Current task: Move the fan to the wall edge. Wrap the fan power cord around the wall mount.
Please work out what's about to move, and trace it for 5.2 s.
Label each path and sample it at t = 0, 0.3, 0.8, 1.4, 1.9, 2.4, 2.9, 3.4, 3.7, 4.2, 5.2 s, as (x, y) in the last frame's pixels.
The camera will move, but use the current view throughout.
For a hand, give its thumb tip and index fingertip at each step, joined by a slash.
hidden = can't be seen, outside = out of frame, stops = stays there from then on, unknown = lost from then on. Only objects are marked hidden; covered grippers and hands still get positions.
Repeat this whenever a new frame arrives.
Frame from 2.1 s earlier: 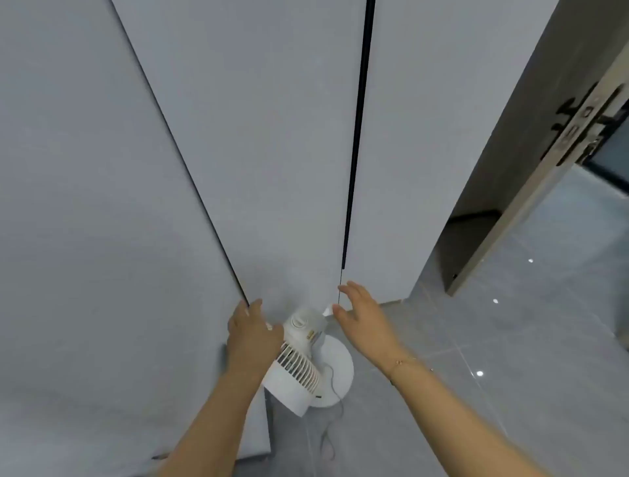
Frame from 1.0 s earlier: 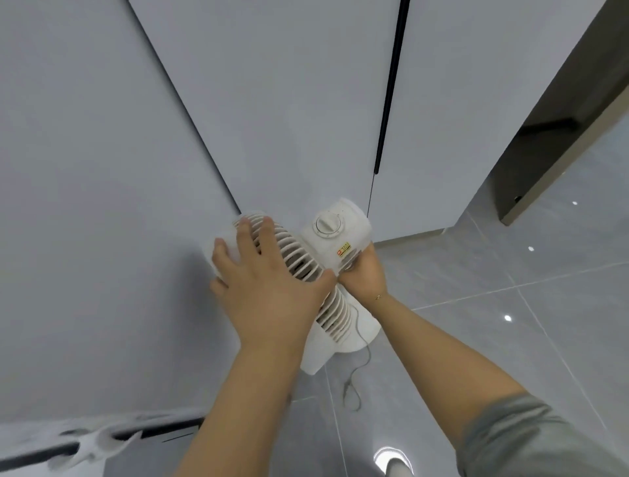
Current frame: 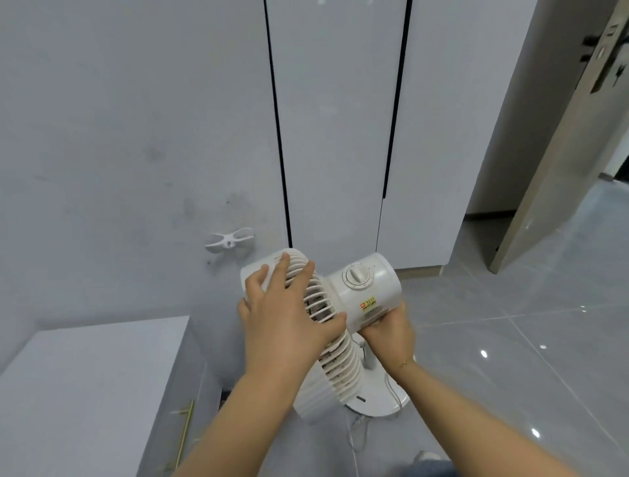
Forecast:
white pedestal fan: (332, 315) (269, 339) (219, 368) (185, 380) (158, 368) stops
fan power cord with plug: (364, 418) (347, 416) (312, 450) (275, 438) (319, 455) (328, 424) (335, 454) (338, 438) (344, 379) (335, 362) (316, 319)
left hand: (348, 310)/(314, 255) (254, 315)/(226, 273) (167, 329)/(138, 286) (124, 343)/(96, 303) (274, 395)/(276, 375) (304, 420)/(307, 419) (328, 444)/(336, 442) (336, 426)/(333, 433) (341, 375)/(339, 386) (335, 368)/(339, 388) (252, 319)/(270, 322)
right hand: (349, 321)/(367, 307) (284, 334)/(306, 312) (230, 367)/(259, 338) (194, 375)/(213, 352) (306, 392)/(304, 372) (351, 410)/(344, 404) (368, 420)/(363, 419) (381, 432)/(377, 437) (375, 406)/(373, 418) (396, 324)/(380, 329) (393, 367)/(394, 378)

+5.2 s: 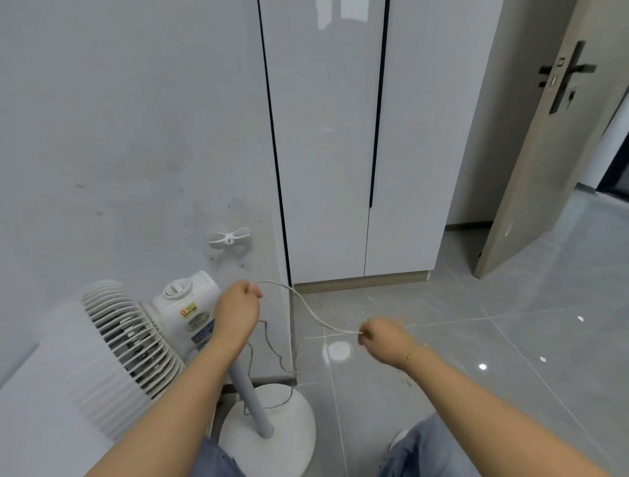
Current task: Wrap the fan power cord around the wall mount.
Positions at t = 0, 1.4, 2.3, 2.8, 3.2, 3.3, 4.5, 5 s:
fan power cord with plug: (300, 297) (300, 341) (291, 277) (247, 271) (235, 259) (235, 261) (228, 257) (227, 247)
left hand: (247, 291)/(261, 295) (250, 352)/(251, 356) (261, 235)/(267, 238) (220, 219)/(218, 211) (228, 233)/(221, 221) (230, 237)/(227, 224) (225, 230)/(220, 224) (227, 226)/(217, 220)
right hand: (361, 335)/(363, 345) (360, 311)/(363, 303) (293, 262)/(282, 263) (239, 257)/(235, 268) (231, 252)/(224, 257) (232, 256)/(226, 256) (229, 248)/(225, 246) (230, 245)/(223, 249)

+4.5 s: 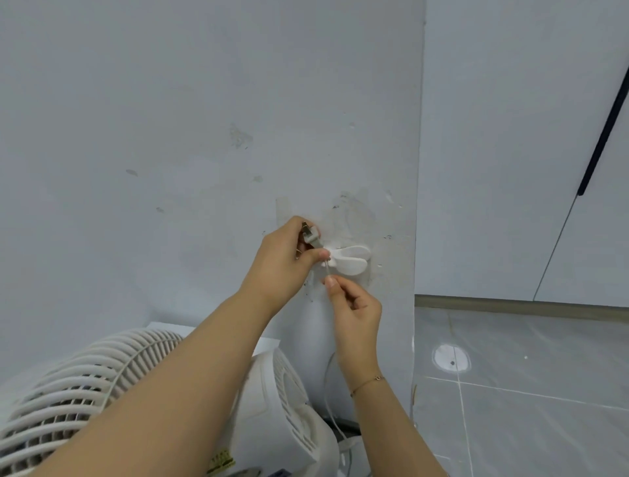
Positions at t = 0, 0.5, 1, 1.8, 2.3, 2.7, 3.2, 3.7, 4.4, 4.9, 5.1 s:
fan power cord with plug: (329, 290) (328, 274) (334, 282) (323, 295) (325, 333) (320, 276) (327, 270) (340, 258) (340, 260) (329, 252) (334, 247)
left hand: (327, 249)/(319, 237) (331, 242)/(314, 230) (325, 258)/(310, 235) (244, 259)/(253, 257) (256, 265)/(265, 260) (297, 269)/(299, 259) (295, 263)/(303, 256) (281, 268)/(296, 251) (286, 268)/(302, 259) (289, 259)/(286, 253) (307, 240)/(299, 262)
right hand: (332, 279)/(325, 273) (334, 273)/(321, 281) (339, 280)/(328, 296) (312, 292)/(308, 302) (288, 247)/(298, 272) (304, 248)/(295, 254) (305, 252)/(311, 245) (326, 242)/(320, 243) (325, 251)/(323, 260) (333, 212)/(326, 219) (348, 205)/(337, 214)

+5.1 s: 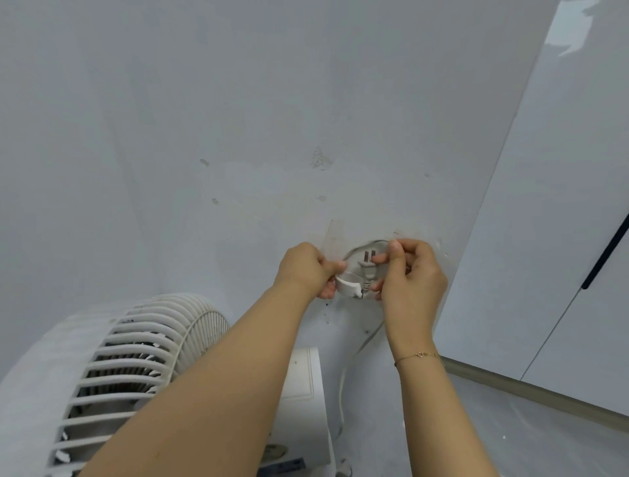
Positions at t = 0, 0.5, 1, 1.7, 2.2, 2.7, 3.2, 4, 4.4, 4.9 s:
fan power cord with plug: (374, 275) (398, 273) (369, 308) (342, 306) (364, 304) (362, 275) (370, 277) (398, 290) (373, 308) (346, 310)
left hand: (346, 263)/(333, 281) (352, 275)/(346, 281) (348, 284)/(340, 277) (333, 304)/(339, 311) (332, 291)/(336, 287) (343, 280)/(341, 279) (340, 286)/(345, 283) (360, 287)/(351, 284) (357, 286)/(334, 276) (344, 314)/(341, 309)
right hand: (399, 241)/(389, 247) (436, 285)/(427, 290) (362, 340)/(354, 357) (330, 338)/(319, 356) (375, 311)/(376, 330) (370, 256)/(362, 266) (381, 250)/(372, 247) (438, 310)/(430, 306) (372, 349)/(362, 346) (329, 334)/(319, 336)

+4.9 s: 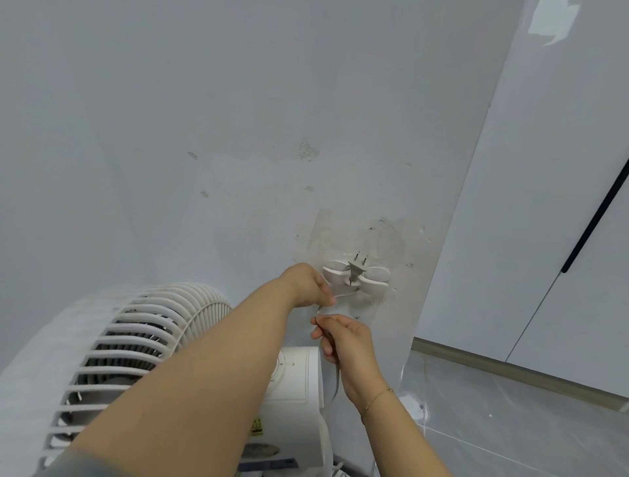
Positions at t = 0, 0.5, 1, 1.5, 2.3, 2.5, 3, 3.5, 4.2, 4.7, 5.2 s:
fan power cord with plug: (336, 297) (336, 317) (355, 275) (352, 263) (368, 267) (372, 266) (386, 273) (363, 290) (343, 295) (348, 301) (346, 262)
left hand: (334, 302)/(331, 297) (320, 289)/(325, 290) (312, 284)/(318, 276) (339, 262)/(333, 272) (327, 283)/(340, 274) (340, 280)/(344, 273) (363, 277)/(337, 267) (346, 284)/(341, 271) (332, 297)/(335, 308) (324, 286)/(325, 281) (321, 274)/(317, 260)
right hand: (320, 320)/(311, 323) (347, 334)/(348, 355) (358, 276)/(354, 285) (354, 242)/(350, 242) (387, 239)/(381, 248) (396, 240)/(385, 249) (421, 276)/(408, 288) (365, 327)/(357, 336) (323, 321)/(310, 330) (354, 311)/(348, 325) (343, 255)/(334, 257)

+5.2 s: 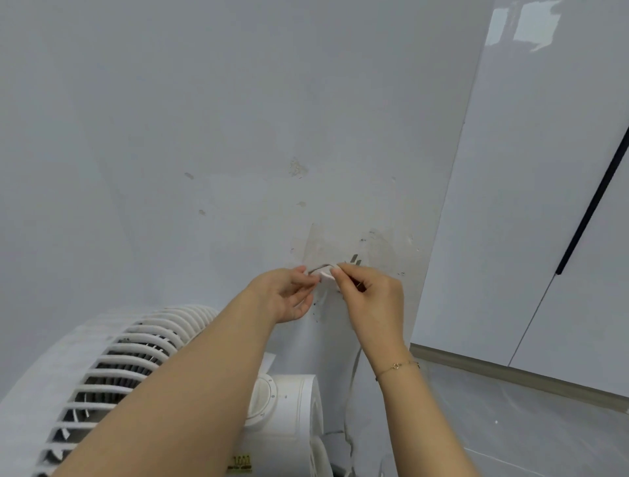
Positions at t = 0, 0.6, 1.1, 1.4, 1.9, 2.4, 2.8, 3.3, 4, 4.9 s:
fan power cord with plug: (339, 273) (350, 270) (368, 268) (372, 291) (348, 301) (336, 303) (331, 316) (347, 304) (340, 272) (356, 273)
left hand: (316, 285)/(312, 272) (325, 281)/(323, 275) (344, 294)/(332, 278) (342, 291)/(336, 281) (342, 289)/(330, 276) (331, 306)/(330, 303) (329, 299)/(332, 309) (324, 299)/(325, 297) (328, 288)/(327, 285) (342, 288)/(332, 275)
right hand: (335, 267)/(327, 269) (360, 241)/(353, 261) (406, 263)/(397, 262) (400, 306)/(391, 315) (339, 337)/(334, 335) (327, 323)/(324, 326) (328, 326)/(327, 340) (360, 310)/(359, 325) (338, 258)/(336, 273) (381, 249)/(371, 270)

